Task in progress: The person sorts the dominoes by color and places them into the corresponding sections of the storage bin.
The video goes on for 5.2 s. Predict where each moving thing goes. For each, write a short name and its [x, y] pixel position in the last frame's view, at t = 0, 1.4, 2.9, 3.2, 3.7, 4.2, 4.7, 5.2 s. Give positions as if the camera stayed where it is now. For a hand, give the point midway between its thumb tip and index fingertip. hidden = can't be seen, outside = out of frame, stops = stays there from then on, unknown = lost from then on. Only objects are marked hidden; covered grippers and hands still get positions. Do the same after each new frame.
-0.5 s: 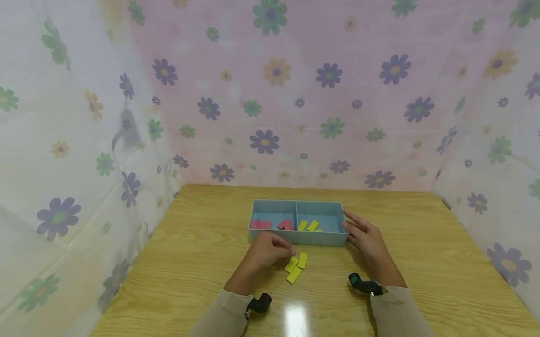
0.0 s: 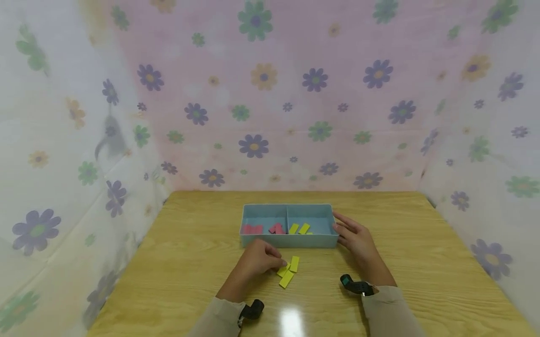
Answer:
yellow domino: [283, 271] [286, 268] [293, 250] [295, 245] [298, 236] [301, 228] [303, 221] [307, 220]
left hand: [290, 264] [291, 273] [298, 252] [301, 245] [303, 235] [307, 226] [310, 219] [313, 220]

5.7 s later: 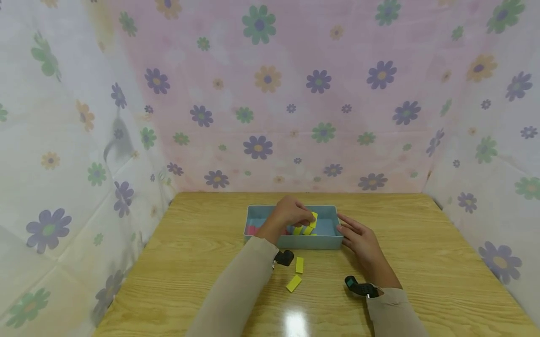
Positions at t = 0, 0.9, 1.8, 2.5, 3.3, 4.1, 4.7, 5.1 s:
yellow domino: [313, 220] [317, 220] [318, 221] [323, 233] stops
left hand: [320, 220] [323, 220] [324, 221] [322, 220] [321, 220] [313, 230] [306, 242] [304, 248]

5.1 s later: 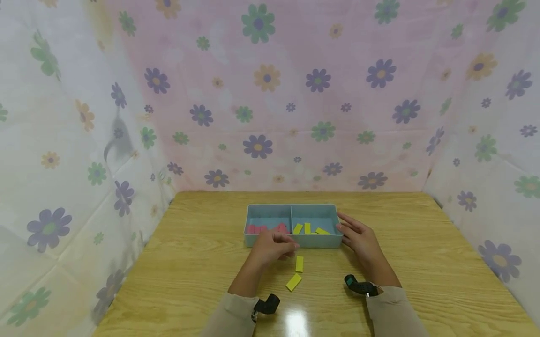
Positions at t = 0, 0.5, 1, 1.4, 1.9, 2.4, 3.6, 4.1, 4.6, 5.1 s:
left hand: [304, 247] [304, 256] [306, 264] [307, 267] [305, 267] [307, 267] [307, 268] [307, 267] [308, 263] [311, 258]

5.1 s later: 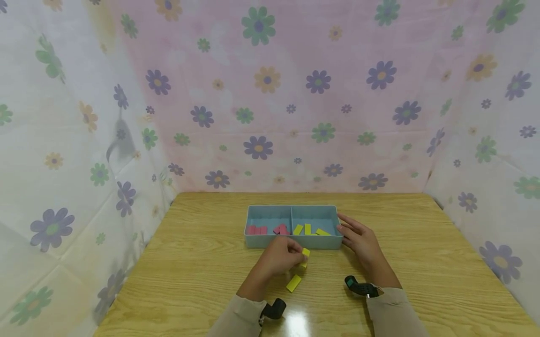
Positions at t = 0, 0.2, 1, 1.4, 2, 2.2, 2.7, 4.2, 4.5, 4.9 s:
yellow domino: [305, 256] [305, 253] [306, 237] [307, 232] [308, 225] [309, 223] [313, 219] [327, 219] stops
left hand: [311, 259] [312, 255] [313, 234] [314, 231] [315, 225] [315, 223] [319, 218] [333, 219] stops

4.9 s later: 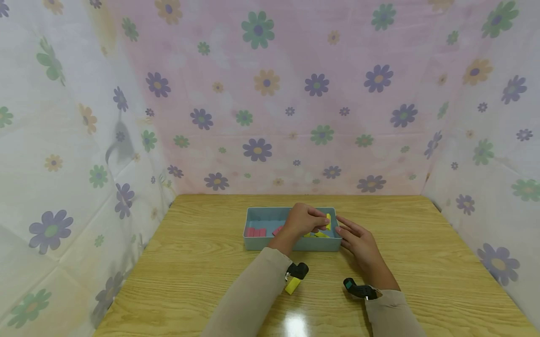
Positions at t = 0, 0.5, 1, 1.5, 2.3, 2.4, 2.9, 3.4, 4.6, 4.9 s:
yellow domino: [327, 221] [324, 236] stops
left hand: [335, 221] [334, 221] [332, 222] [329, 224] [322, 236] [319, 239] [309, 253] [302, 266] [301, 280] [301, 279]

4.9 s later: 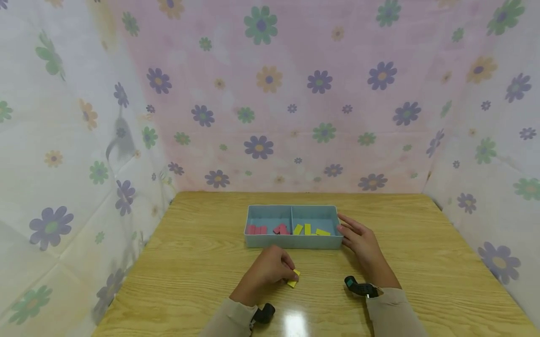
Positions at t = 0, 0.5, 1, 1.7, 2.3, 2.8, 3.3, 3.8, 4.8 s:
yellow domino: [294, 279] [295, 276] [296, 277] [296, 278] [298, 269] [299, 253] [303, 243] [305, 226] [305, 210]
left hand: [301, 278] [301, 279] [301, 281] [301, 281] [304, 270] [305, 255] [309, 242] [311, 225] [312, 208]

